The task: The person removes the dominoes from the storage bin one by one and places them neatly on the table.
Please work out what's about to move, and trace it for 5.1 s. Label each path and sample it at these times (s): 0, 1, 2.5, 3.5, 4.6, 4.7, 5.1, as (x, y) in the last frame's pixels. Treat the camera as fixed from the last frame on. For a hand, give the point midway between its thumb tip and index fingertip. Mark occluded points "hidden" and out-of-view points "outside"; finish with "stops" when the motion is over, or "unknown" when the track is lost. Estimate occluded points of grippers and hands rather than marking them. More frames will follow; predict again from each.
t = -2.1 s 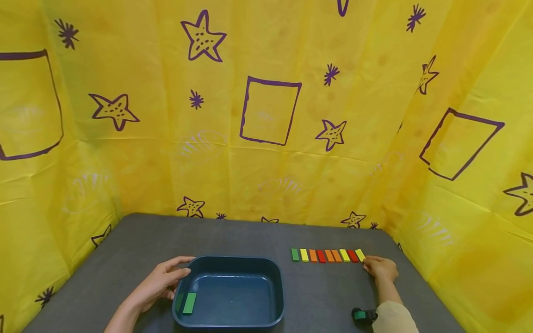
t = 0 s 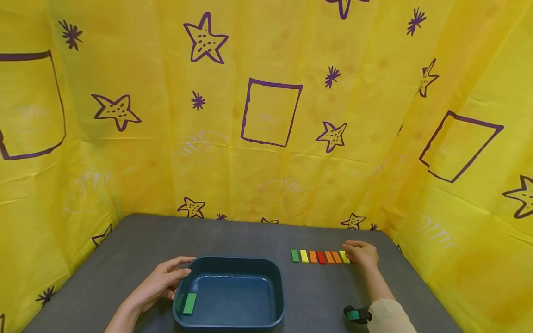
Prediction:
right hand: (344, 247) (285, 250) (214, 275) (185, 294) (186, 309) stops

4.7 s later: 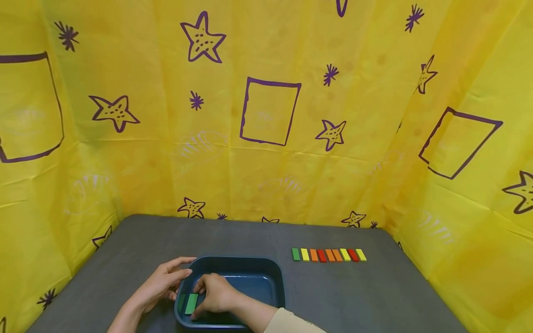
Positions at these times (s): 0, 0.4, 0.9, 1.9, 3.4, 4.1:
green domino: (192, 303) (192, 304) (192, 302) (197, 282) (244, 245) (279, 238)
right hand: (187, 309) (188, 310) (188, 309) (193, 286) (241, 245) (279, 240)

